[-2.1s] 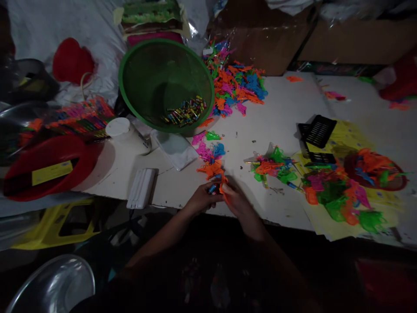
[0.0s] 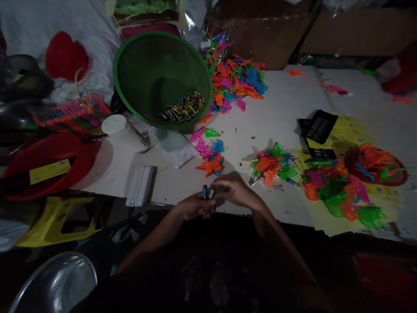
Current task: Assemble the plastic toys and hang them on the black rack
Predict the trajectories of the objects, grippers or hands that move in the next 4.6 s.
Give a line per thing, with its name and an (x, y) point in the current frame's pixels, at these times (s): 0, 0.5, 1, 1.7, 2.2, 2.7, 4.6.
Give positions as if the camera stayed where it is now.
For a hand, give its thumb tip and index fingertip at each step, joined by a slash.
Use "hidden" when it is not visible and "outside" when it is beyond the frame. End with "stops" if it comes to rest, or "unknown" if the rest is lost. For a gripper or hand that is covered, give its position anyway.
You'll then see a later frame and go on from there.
orange plastic toy: (207, 166) (212, 167) (228, 177) (267, 165) hidden hidden hidden
orange plastic toy: (216, 163) (216, 163) (216, 163) (215, 165) (223, 172) (229, 177) (269, 144)
few small colorful sticks: (207, 192) (196, 184) (212, 187) (204, 173) (205, 184) (217, 185) hidden
left hand: (215, 200)/(215, 203) (208, 182)/(207, 178) (222, 190)/(219, 178) (208, 172)/(209, 172) (211, 182)/(213, 178) (224, 189)/(225, 181) unknown
right hand: (215, 188)/(210, 183) (213, 168)/(213, 166) (224, 180)/(220, 180) (223, 167)/(222, 152) (223, 172)/(227, 168) (230, 176)/(228, 179) (255, 153)/(261, 144)

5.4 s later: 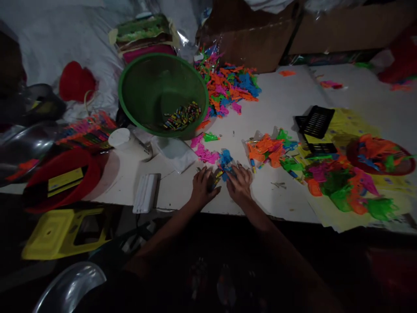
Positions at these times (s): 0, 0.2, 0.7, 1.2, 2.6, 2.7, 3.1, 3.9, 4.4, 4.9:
blue plastic toy: (227, 170) (227, 170) (227, 170) (227, 170) (227, 170) (227, 170) (227, 170) (227, 170) (227, 177) (229, 182)
handful of small colorful sticks: (214, 177) (208, 179) (211, 181) (205, 182) (196, 189) (196, 190) (183, 181) (199, 187) (204, 190) (207, 191)
left hand: (219, 188)/(211, 170) (210, 188)/(197, 172) (210, 186)/(205, 180) (206, 181)/(209, 181) (198, 186)/(200, 187) (200, 191)/(202, 192) (192, 181)/(192, 182) (212, 190)/(210, 188) (216, 193)/(216, 187) (220, 195)/(220, 188)
right hand: (229, 179)/(226, 171) (225, 178)/(220, 171) (225, 179)/(220, 178) (217, 178)/(210, 179) (210, 192)/(206, 192) (205, 189)/(200, 189) (198, 179)/(201, 177) (217, 182)/(214, 182) (224, 184)/(230, 183) (227, 183)/(225, 185)

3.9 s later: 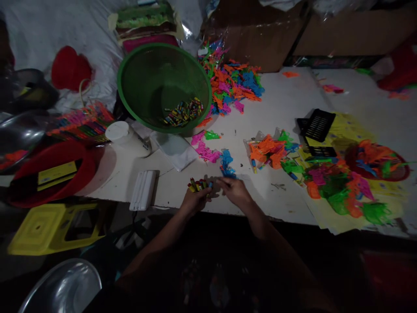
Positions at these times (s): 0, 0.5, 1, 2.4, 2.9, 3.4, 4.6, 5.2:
blue plastic toy: (228, 170) (230, 176) (233, 181) hidden (246, 159) stops
blue plastic toy: (226, 157) (226, 157) (226, 157) (231, 165) (233, 174) (230, 181) (263, 163) (263, 163)
pink plastic toy: (212, 156) (212, 156) (212, 156) (212, 156) (212, 156) (212, 156) (228, 174) (228, 177)
handful of small colorful sticks: (200, 185) (205, 188) (208, 190) (199, 183) (209, 182) (213, 189) (209, 185) (213, 191)
left hand: (213, 189)/(211, 186) (218, 193)/(216, 186) (222, 194)/(221, 188) (212, 184)/(210, 184) (224, 184)/(221, 182) (229, 195)/(225, 195) (220, 188)/(218, 182) (224, 194)/(222, 187)
right hand: (218, 181)/(215, 181) (226, 183)/(231, 183) (229, 183)/(227, 184) (233, 167)/(233, 164) (230, 176)/(225, 178) (226, 183)/(224, 189) (226, 177)/(224, 179) (226, 178)/(225, 181)

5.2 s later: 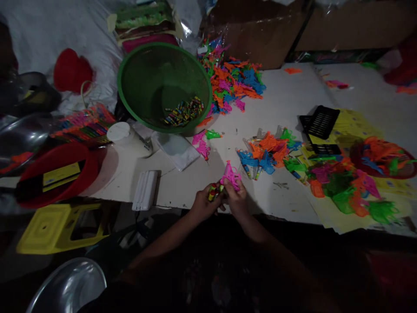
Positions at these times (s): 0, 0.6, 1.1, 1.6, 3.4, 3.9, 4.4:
red plastic basin: (57, 174) (57, 174) (57, 174) (57, 174) (57, 174) (33, 187) (41, 175)
pink plastic toy: (230, 177) (259, 165) (259, 165) hidden hidden hidden hidden
pink plastic toy: (204, 150) (202, 147) (215, 176) (249, 174) (252, 157) hidden hidden
green plastic toy: (213, 135) (213, 135) (213, 135) (213, 135) (215, 166) (221, 190) (220, 215)
handful of small colorful sticks: (214, 190) (195, 184) (205, 178) (206, 181) (196, 179) (51, 206) (80, 174)
left hand: (225, 194)/(223, 187) (201, 182)/(202, 180) (214, 178)/(215, 177) (218, 184)/(219, 180) (201, 176)/(200, 170) (46, 201)/(48, 198) (92, 165)/(91, 162)
right hand: (227, 178)/(227, 181) (205, 158)/(201, 152) (226, 181)/(222, 179) (236, 175)/(233, 176) (210, 174)/(213, 161) (219, 205)/(217, 185) (226, 211)/(218, 206)

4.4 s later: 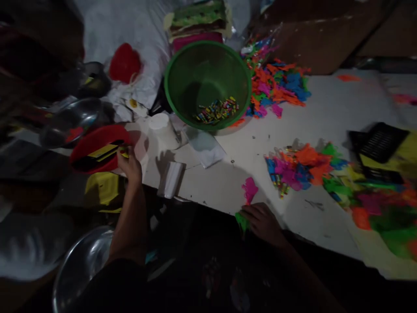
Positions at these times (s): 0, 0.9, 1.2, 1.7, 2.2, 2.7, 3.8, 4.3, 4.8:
red plastic basin: (101, 150) (112, 149) stops
pink plastic toy: (250, 189) (250, 189) (250, 189) (250, 189) (258, 190) (282, 191) (278, 187) (323, 165) (323, 165)
green plastic toy: (242, 220) (275, 198) (277, 197) (299, 165) stops
orange plastic toy: (237, 123) (237, 123) (237, 123) (237, 123) (237, 123) (237, 123) (237, 123) (243, 124) (252, 144)
handful of small colorful sticks: (124, 154) (241, 196) (240, 197) (224, 184) (239, 194) (233, 185) (249, 196) (244, 131) (245, 149)
left hand: (134, 148)/(133, 145) (252, 199)/(252, 198) (252, 201)/(250, 217) (232, 183)/(232, 184) (250, 195)/(249, 193) (243, 187)/(242, 183) (258, 199)/(257, 186) (247, 132)/(246, 124) unknown
right hand: (248, 218)/(239, 211) (262, 195)/(257, 197) (260, 196)/(256, 201) (278, 181)/(277, 176) (254, 190)/(253, 182) (275, 191)/(270, 195) (272, 186)/(262, 189) (267, 179)/(273, 168) (274, 165)/(284, 154)

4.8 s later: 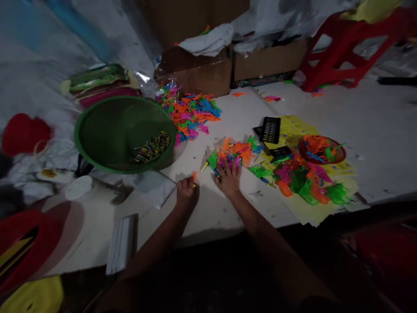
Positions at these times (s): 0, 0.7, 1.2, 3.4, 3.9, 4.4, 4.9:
orange plastic toy: (184, 168) (208, 219) (204, 218) hidden hidden hidden hidden
handful of small colorful sticks: (184, 175) (192, 214) (198, 217) hidden hidden hidden hidden
small bunch of colorful sticks: hidden hidden hidden (149, 143) (192, 171) (194, 175) (194, 179)
right hand: (215, 176)/(218, 163) (210, 205)/(208, 206) (207, 202)/(206, 206) (205, 166)/(203, 162) (210, 139)/(208, 140) (221, 141)/(217, 143) (208, 90)/(213, 87)

